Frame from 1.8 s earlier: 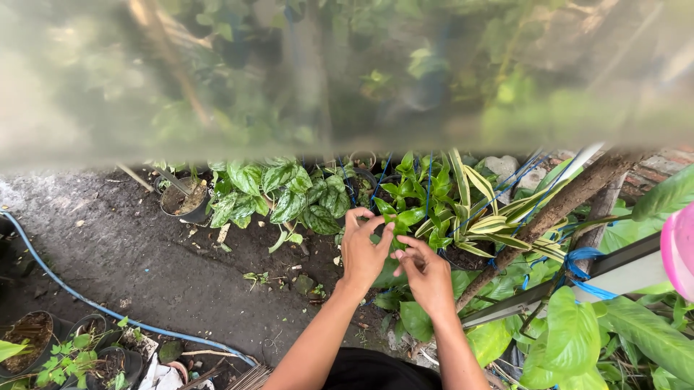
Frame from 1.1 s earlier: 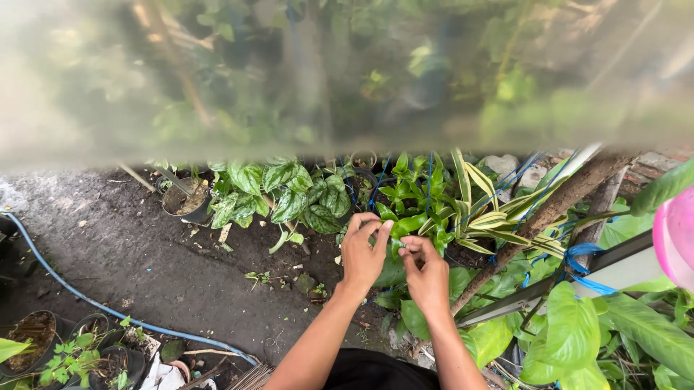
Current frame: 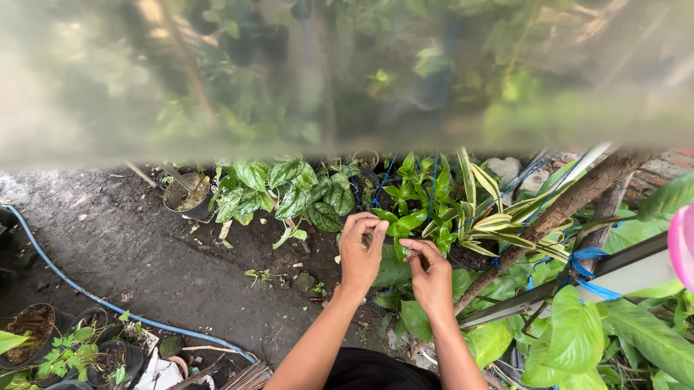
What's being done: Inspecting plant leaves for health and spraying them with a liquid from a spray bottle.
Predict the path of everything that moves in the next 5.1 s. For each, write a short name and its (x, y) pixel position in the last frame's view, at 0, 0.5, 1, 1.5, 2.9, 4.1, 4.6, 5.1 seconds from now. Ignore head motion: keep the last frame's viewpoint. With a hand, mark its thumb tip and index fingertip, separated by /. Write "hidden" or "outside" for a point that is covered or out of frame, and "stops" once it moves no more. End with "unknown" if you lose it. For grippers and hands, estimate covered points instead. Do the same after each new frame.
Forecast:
left hand: (382, 222)/(383, 227) (391, 232)/(389, 232) (402, 241)/(401, 231) (398, 245)/(403, 232) (396, 239)/(396, 235) (394, 225)/(386, 221) (379, 224)/(358, 218) (347, 186)/(346, 181)
right hand: (413, 256)/(402, 243) (412, 245)/(408, 240) (404, 247)/(404, 240) (413, 242)/(405, 236) (407, 248)/(405, 233) (405, 244)/(404, 232) (404, 248)/(400, 245) (410, 262)/(399, 256)

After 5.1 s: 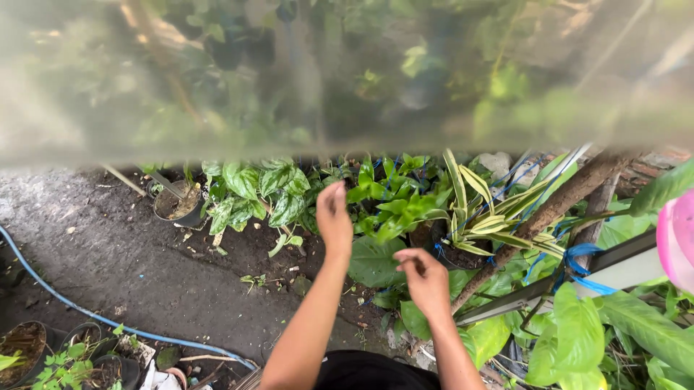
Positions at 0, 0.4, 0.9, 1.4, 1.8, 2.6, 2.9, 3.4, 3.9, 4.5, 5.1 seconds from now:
left hand: (340, 190)/(339, 184) (386, 237)/(367, 219) (396, 234)/(382, 222) (382, 225)/(386, 226) (374, 221)/(377, 213) (383, 225)/(375, 208) (392, 232)/(375, 207) (382, 227)/(391, 222) (385, 230)/(387, 225) (373, 232)/(375, 234) (388, 243)/(379, 235)
right hand: (406, 263)/(396, 258) (405, 240)/(417, 235) (403, 235)/(409, 243) (409, 232)/(428, 210) (414, 227)/(402, 228) (395, 237)/(404, 228) (398, 237)/(404, 230) (399, 235)/(403, 234) (411, 235)/(423, 256) (391, 247)/(404, 253) (399, 242)/(400, 251)

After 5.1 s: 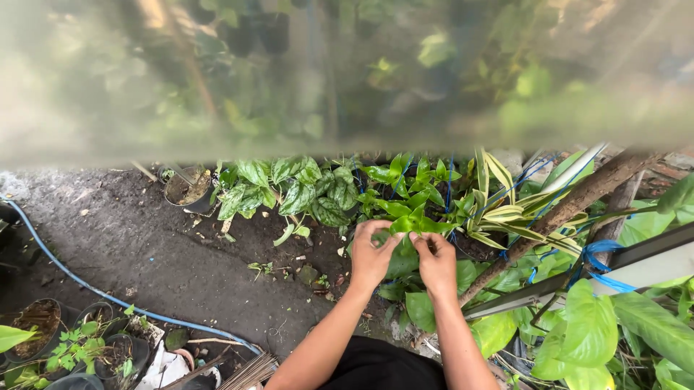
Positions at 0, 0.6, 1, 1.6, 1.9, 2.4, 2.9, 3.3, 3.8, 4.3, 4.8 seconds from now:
pink spray bottle with white trigger: outside outside outside outside outside outside outside outside outside (648, 389) (483, 388)
left hand: (399, 234)/(391, 226) (392, 238)/(395, 226) (384, 237)/(385, 224) (391, 229)/(360, 201) (396, 238)/(404, 228) (402, 233)/(405, 225) (394, 219)/(380, 204) (368, 213)/(366, 205) outside outside/(632, 349) (415, 312)/(424, 314)
right hand: (411, 234)/(412, 242) (412, 239)/(412, 253) (412, 245)/(407, 241) (407, 237)/(418, 219) (419, 229)/(412, 232) (420, 227)/(411, 230) (425, 228)/(422, 225) (491, 256)/(473, 255) outside outside (489, 371)/(505, 348)

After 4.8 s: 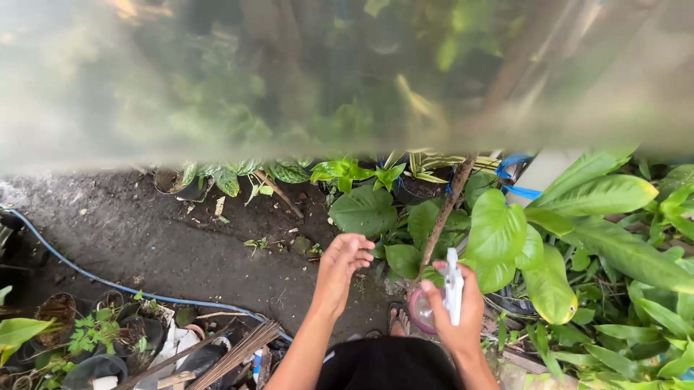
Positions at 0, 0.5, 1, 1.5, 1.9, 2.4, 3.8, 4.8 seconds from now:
pink spray bottle with white trigger: (433, 305) (436, 343) (523, 359) (586, 328) (624, 308) (623, 350) (578, 325) (678, 66)
left hand: (356, 241)/(366, 242) (416, 362)/(437, 316) (490, 246)/(470, 205) (488, 240)/(488, 210) (484, 251)/(464, 220) (490, 252)/(487, 229) (440, 264)/(433, 244) (646, 105)/(636, 19)
right hand: (426, 284)/(444, 265) (438, 344)/(451, 309) (535, 337)/(546, 316) (644, 311)/(628, 284) (683, 287)/(679, 260) (626, 347)/(618, 307) (588, 289)/(592, 276) outside

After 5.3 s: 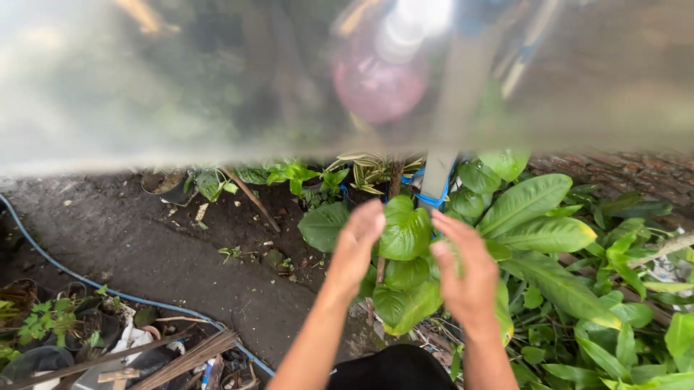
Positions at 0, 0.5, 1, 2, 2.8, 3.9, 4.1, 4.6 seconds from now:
left hand: (387, 217)/(381, 199) (378, 259)/(372, 237) (383, 262)/(370, 241) (396, 263)/(392, 233) (419, 265)/(411, 237) (416, 250)/(404, 270) (404, 257)/(407, 266) (405, 231)/(408, 244)
right hand: (436, 246)/(433, 223) (397, 274)/(390, 220) (401, 268)/(392, 215) (423, 299)/(403, 258) (436, 304)/(413, 258) (436, 241)/(439, 237) (433, 234)/(436, 231) (428, 224)/(426, 238)

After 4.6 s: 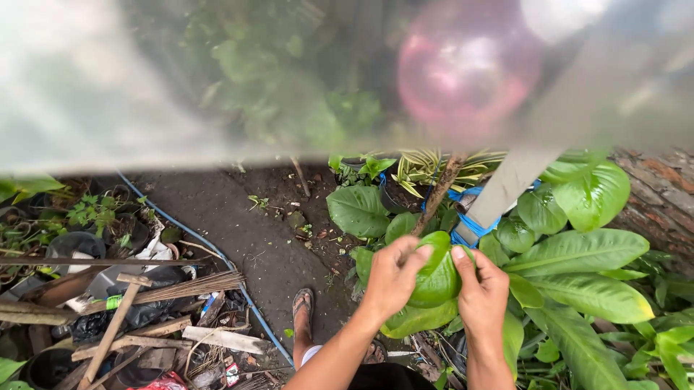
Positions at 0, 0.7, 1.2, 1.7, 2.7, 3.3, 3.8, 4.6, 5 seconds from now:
left hand: (427, 250)/(426, 265) (438, 275)/(448, 268) (439, 290)/(450, 280) (440, 292)/(441, 299) (452, 287)/(436, 302) (443, 256)/(450, 250) (425, 261)/(426, 279) (433, 267)/(419, 281) (430, 264)/(436, 265)
right hand: (456, 250)/(449, 265) (454, 266)/(457, 272) (461, 268)/(462, 276) (467, 273)/(467, 282) (471, 274)/(458, 264) (455, 268)/(462, 269) (435, 312)/(436, 255) (427, 332)/(430, 282) (470, 289)/(486, 260)

